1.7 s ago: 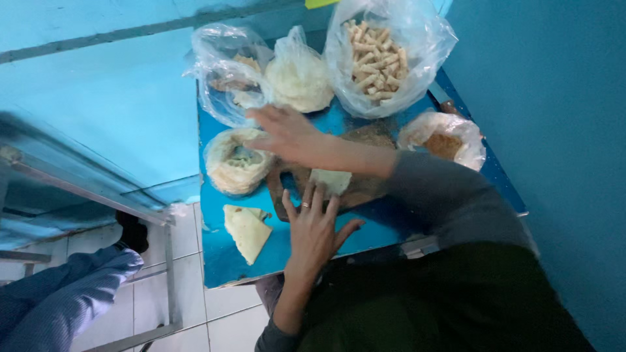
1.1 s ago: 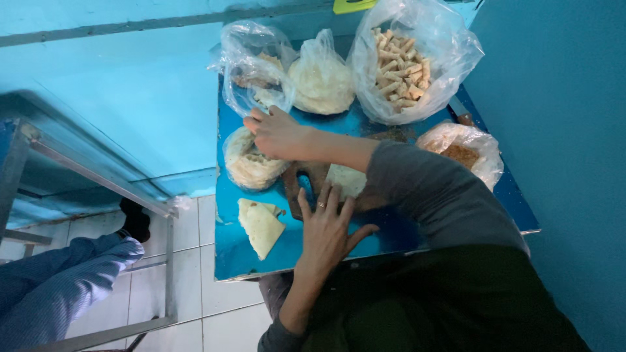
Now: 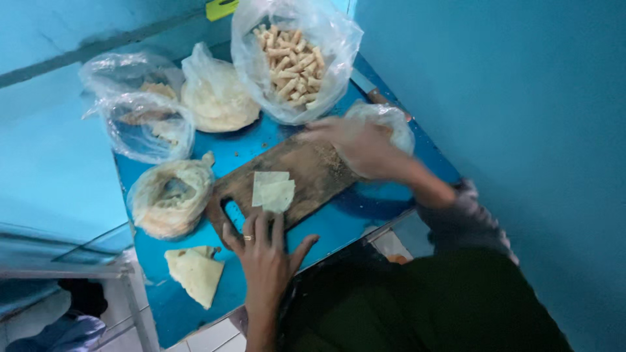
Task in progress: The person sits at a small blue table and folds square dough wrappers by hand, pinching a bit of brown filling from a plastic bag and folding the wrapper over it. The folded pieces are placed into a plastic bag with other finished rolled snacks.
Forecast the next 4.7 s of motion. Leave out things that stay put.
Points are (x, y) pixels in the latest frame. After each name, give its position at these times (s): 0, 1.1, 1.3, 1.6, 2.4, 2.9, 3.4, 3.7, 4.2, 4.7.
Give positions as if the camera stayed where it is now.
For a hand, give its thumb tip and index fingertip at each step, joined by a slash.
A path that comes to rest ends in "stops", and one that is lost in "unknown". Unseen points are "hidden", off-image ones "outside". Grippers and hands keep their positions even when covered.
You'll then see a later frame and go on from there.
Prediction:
left hand: (314, 235)/(277, 215) (271, 220)/(257, 214) (268, 220)/(257, 213) (273, 218)/(261, 212) (271, 214)/(266, 214) (272, 209)/(270, 203) (276, 206)/(269, 204) (279, 215)/(274, 209) (271, 198)/(262, 197) (269, 203)/(263, 202)
right hand: (334, 150)/(309, 137) (383, 158)/(371, 123) (381, 147)/(368, 129) (387, 138)/(391, 118) (294, 194)/(277, 168) (293, 190)/(282, 163) (285, 195)/(274, 168) (286, 196)/(274, 181) (275, 194)/(269, 178) (280, 197)/(272, 187)

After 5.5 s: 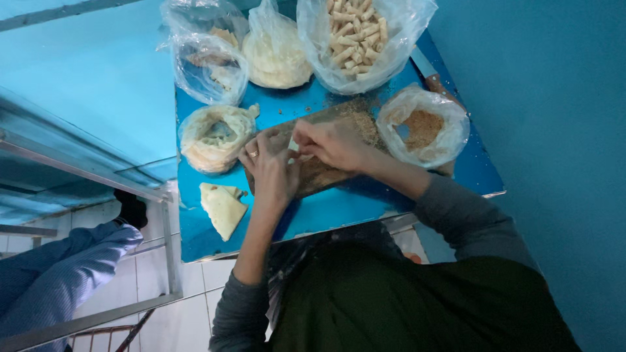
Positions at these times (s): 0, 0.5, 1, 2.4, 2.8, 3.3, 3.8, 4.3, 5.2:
dough wrapper for a small roll: (294, 150) (299, 152) (294, 153) (295, 144) (304, 125) (330, 65) (369, 73) (369, 73) hidden
left hand: (295, 164)/(295, 156) (295, 159)/(293, 153) (290, 163)/(288, 144) (295, 152)/(276, 136) (294, 158)/(276, 139) (281, 155)/(269, 151) (281, 160)/(262, 157) (284, 164)/(273, 159) (285, 159)/(271, 155)
right hand: (301, 151)/(300, 138) (302, 151)/(303, 135) (300, 147)/(296, 140) (300, 145)/(289, 126) (309, 121)/(301, 101) (337, 77)/(346, 38) (410, 80)/(409, 51) (384, 84)/(381, 64) (373, 82)/(347, 76)

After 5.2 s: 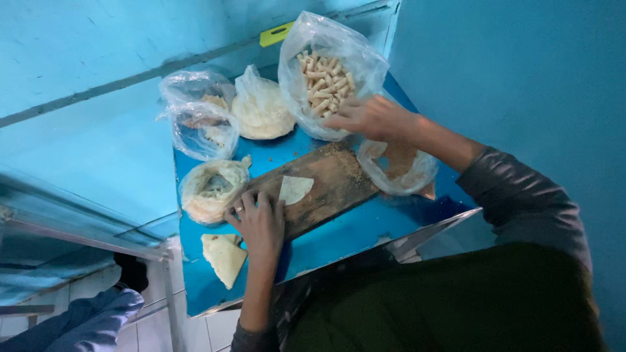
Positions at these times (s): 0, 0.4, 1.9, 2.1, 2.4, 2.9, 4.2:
left hand: (281, 202)/(267, 199) (280, 202)/(267, 203) (286, 199)/(281, 197) (287, 197)/(281, 196) (290, 194)/(283, 190) (288, 190)/(284, 181) (288, 194)/(284, 179)
right hand: (352, 122)/(328, 120) (358, 121)/(331, 116) (327, 174)/(331, 157) (303, 188)/(303, 176) (313, 175)/(301, 156) (306, 182)/(299, 158) (301, 197)/(290, 181)

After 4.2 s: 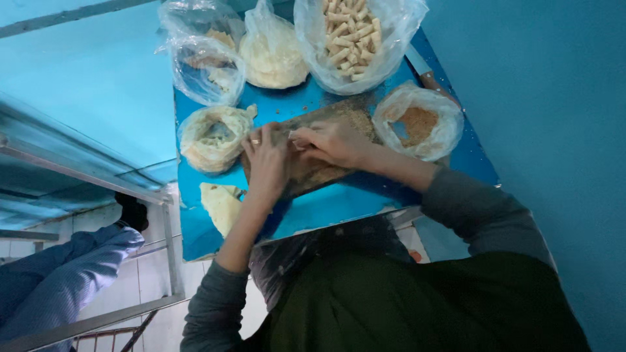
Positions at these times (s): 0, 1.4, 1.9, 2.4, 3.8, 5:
dough wrapper for a small roll: (296, 140) (294, 135) (291, 133) (291, 136) hidden (352, 113)
left hand: (292, 150)/(289, 135) (292, 140)/(286, 134) (292, 141)/(292, 131) (286, 126)/(272, 103) (233, 215)/(219, 207) (245, 220)/(209, 200)
right hand: (305, 156)/(295, 137) (298, 141)/(295, 126) (300, 139)/(299, 119) (303, 132)/(291, 117) (331, 150)/(326, 130) (361, 123)/(356, 95)

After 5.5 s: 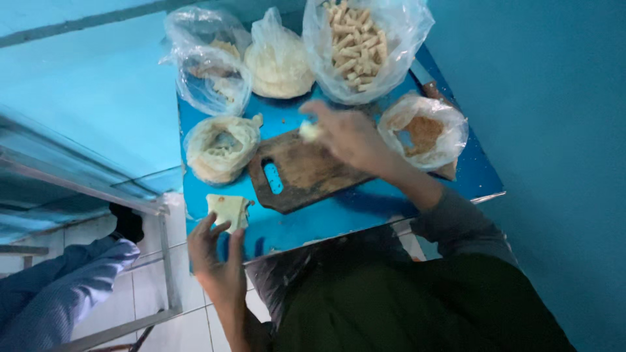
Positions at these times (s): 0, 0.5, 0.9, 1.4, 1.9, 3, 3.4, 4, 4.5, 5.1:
dough wrapper for a small roll: (310, 131) (323, 126) (335, 122) (352, 115) (329, 215) (309, 213) (327, 222) (332, 228) (324, 222) (341, 224)
stack of pale cut dough wrappers: (228, 211) (236, 206) (225, 206) (216, 204) (228, 209) stops
left hand: (240, 230)/(210, 212) (230, 203)/(209, 185) (225, 197)/(195, 178) (254, 200)/(244, 187) (326, 224)/(322, 213) (309, 227)/(297, 212) (321, 232)/(314, 220) (324, 236)/(318, 229) (319, 235)/(313, 225) (328, 236)/(328, 228)
right hand: (315, 136)/(302, 110) (342, 67)/(325, 34) (366, 57)/(326, 37) (362, 110)/(356, 59) (337, 220)/(340, 189) (364, 218)/(358, 184) (344, 226)/(329, 189) (345, 224)/(312, 184) (355, 229)/(336, 170) (349, 226)/(313, 183)

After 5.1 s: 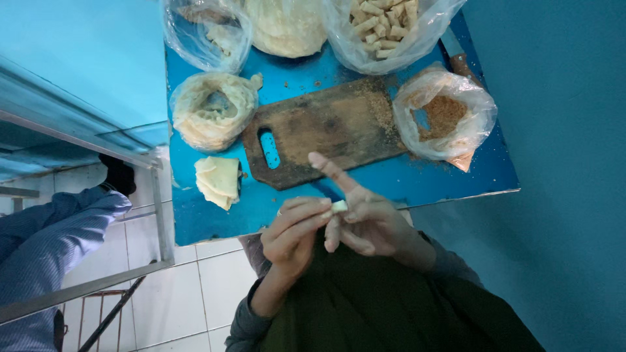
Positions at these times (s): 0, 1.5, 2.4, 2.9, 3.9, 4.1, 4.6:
stack of pale cut dough wrappers: (218, 181) (228, 171) (224, 173) (217, 171) (223, 179) stops
thin bunch of dough wrappers: hidden hidden (247, 175) (289, 189) (304, 161) (304, 156) (314, 160)
left hand: (323, 218)/(324, 210) (219, 168)/(210, 158) (230, 177)/(194, 158) (249, 176)/(223, 157) (284, 168)/(292, 161) (293, 167)/(301, 159) (295, 171)/(303, 161)
right hand: (346, 213)/(313, 160) (375, 7)/outside (242, 175)/(226, 140) (299, 193)/(287, 163) (317, 167)/(315, 132) (316, 173)/(318, 154) (329, 166)/(335, 139)

